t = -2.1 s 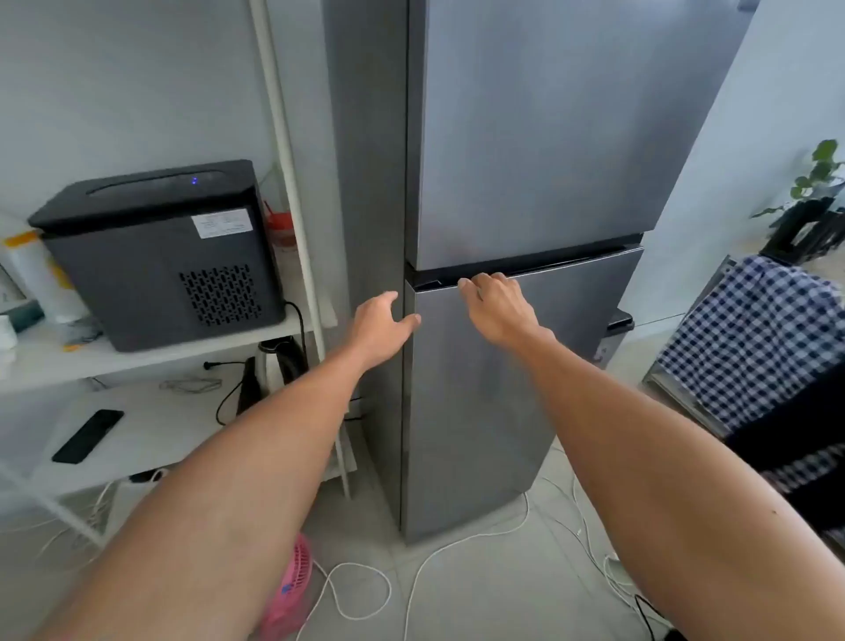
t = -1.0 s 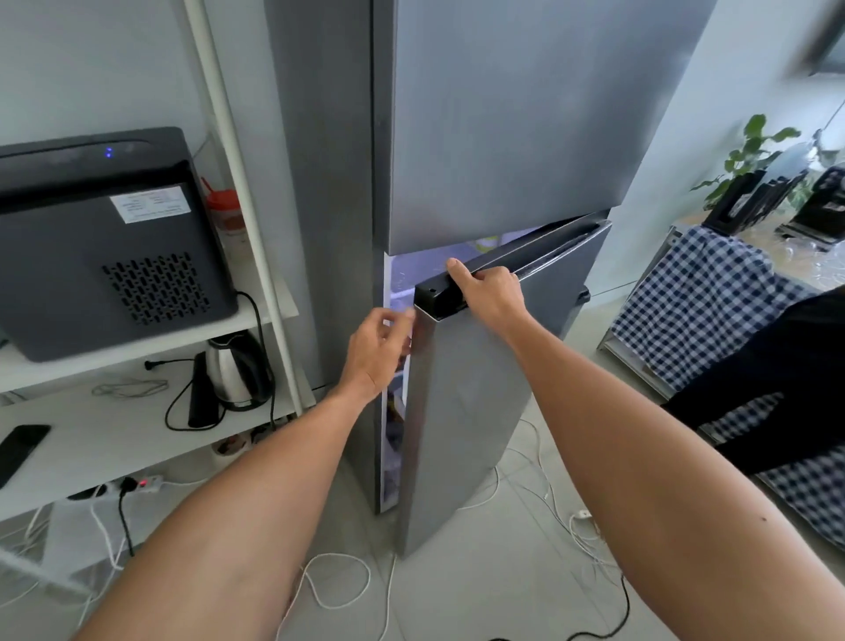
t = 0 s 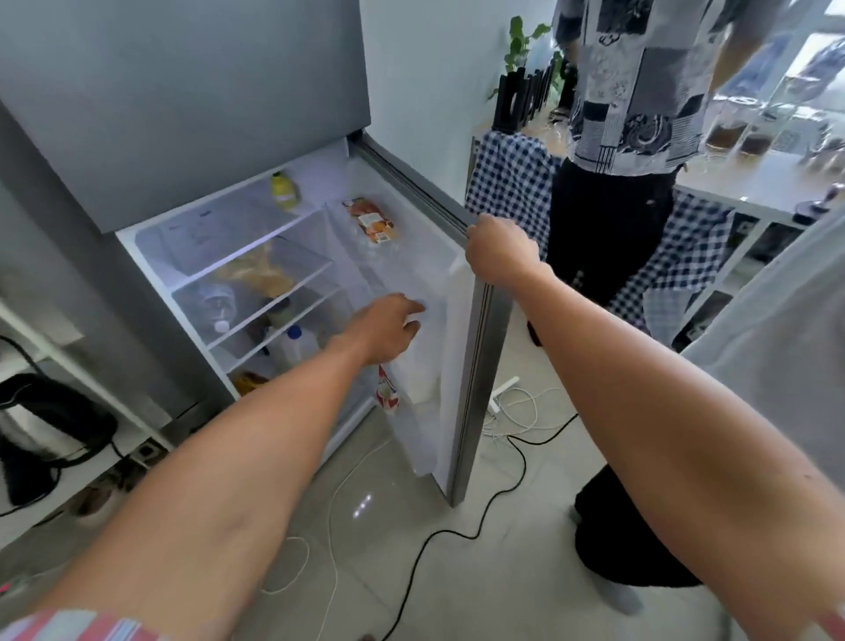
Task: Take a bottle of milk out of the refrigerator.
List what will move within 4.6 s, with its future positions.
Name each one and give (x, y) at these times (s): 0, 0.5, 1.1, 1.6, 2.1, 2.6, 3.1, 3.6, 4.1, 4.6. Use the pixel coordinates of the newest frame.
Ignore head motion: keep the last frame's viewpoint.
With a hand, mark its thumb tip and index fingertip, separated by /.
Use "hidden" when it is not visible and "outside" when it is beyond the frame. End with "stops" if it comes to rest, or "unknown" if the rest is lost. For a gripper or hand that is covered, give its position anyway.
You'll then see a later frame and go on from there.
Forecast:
grey lower refrigerator door: (422, 304) (426, 279) (422, 264) (428, 271) (439, 295) (334, 351) (248, 355) (259, 307) (267, 301) (242, 318)
translucent plastic milk bottle: (417, 359) (417, 359) (417, 359) (420, 335) (392, 347) (252, 370) (110, 371) (90, 351) (95, 336) (104, 328)
blue bottle cap: hidden (421, 287) (421, 287) (388, 290) (383, 280) (198, 306) outside outside (0, 254) outside
left hand: (416, 318)/(421, 302) (417, 301)/(418, 308) (409, 300)/(427, 324) (370, 304)/(400, 325) (356, 290)/(371, 321) (224, 305)/(249, 328) (72, 312)/(111, 346) (34, 314)/(44, 348) (36, 295)/(50, 332) (54, 267)/(82, 312)
right hand: (483, 241)/(479, 243) (511, 210)/(517, 226) (508, 209)/(519, 218) (515, 206)/(524, 219) (498, 214)/(504, 233) (359, 265)/(385, 271) (214, 280)/(234, 275) (183, 274)/(164, 243) (189, 283)/(150, 240) (189, 322)/(190, 359)

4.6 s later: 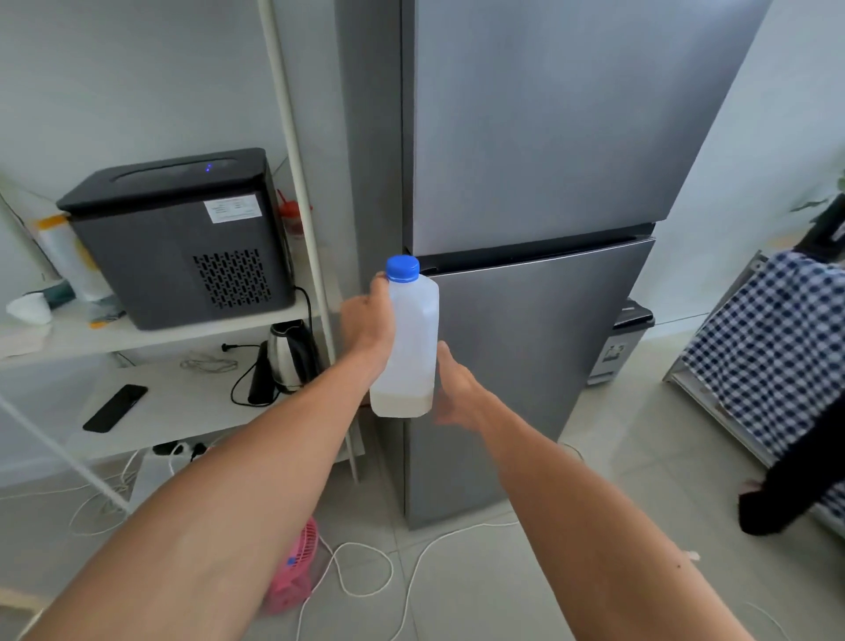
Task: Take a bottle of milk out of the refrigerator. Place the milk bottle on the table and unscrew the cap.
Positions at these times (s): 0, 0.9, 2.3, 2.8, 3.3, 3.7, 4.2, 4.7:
translucent plastic milk bottle: (407, 344) (680, 506) hidden hidden hidden hidden hidden hidden
blue bottle cap: (403, 268) (737, 414) hidden hidden hidden hidden hidden hidden
left hand: (386, 275)/(383, 314) (696, 410)/(672, 456) unknown
right hand: (435, 348)/(417, 376) (736, 544)/(659, 544) unknown

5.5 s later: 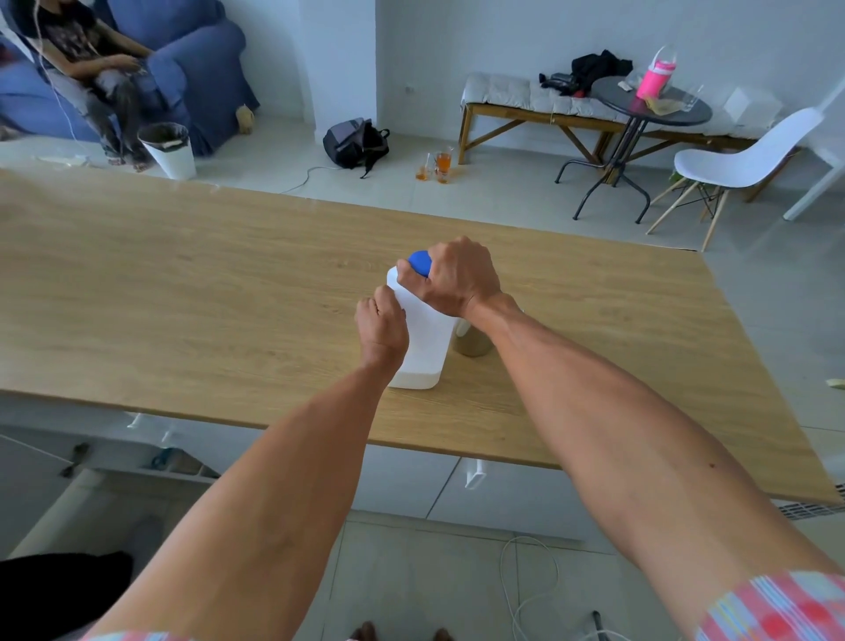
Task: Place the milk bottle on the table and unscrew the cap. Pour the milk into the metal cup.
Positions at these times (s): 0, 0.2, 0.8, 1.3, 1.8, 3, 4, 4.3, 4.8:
translucent plastic milk bottle: (421, 330) (421, 331) (423, 332) (423, 330) (422, 328) (422, 326) (422, 328) (410, 325) (405, 352)
blue bottle cap: (421, 263) (421, 263) (419, 268) (422, 257) (482, 311) (467, 381) stops
left hand: (384, 303)/(383, 318) (385, 299)/(384, 314) (385, 304)/(391, 312) (381, 302)/(388, 315) (382, 301)/(388, 317) (384, 299)/(389, 315) (395, 278)/(388, 308) (414, 255)/(400, 286) (438, 282)/(422, 302)
right hand: (403, 263)/(446, 280) (403, 265)/(447, 275) (423, 272)/(414, 257) (413, 264)/(422, 258) (466, 318)/(481, 305) (521, 298)/(511, 303) (493, 349)/(485, 350) stops

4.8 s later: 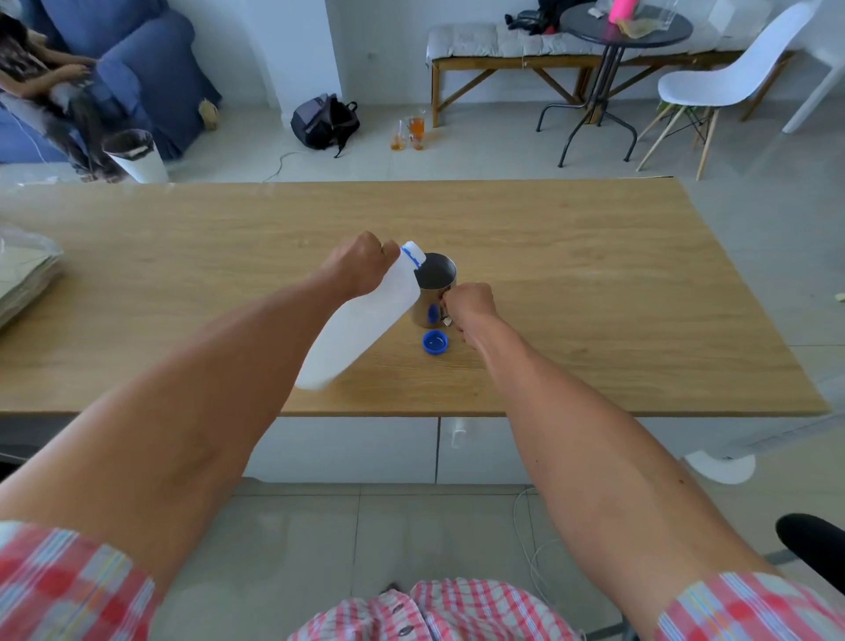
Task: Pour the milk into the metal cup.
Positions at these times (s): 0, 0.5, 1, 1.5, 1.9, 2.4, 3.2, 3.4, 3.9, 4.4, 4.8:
left hand: (383, 244)/(368, 267) (390, 251)/(373, 272) (395, 250)/(377, 267) stops

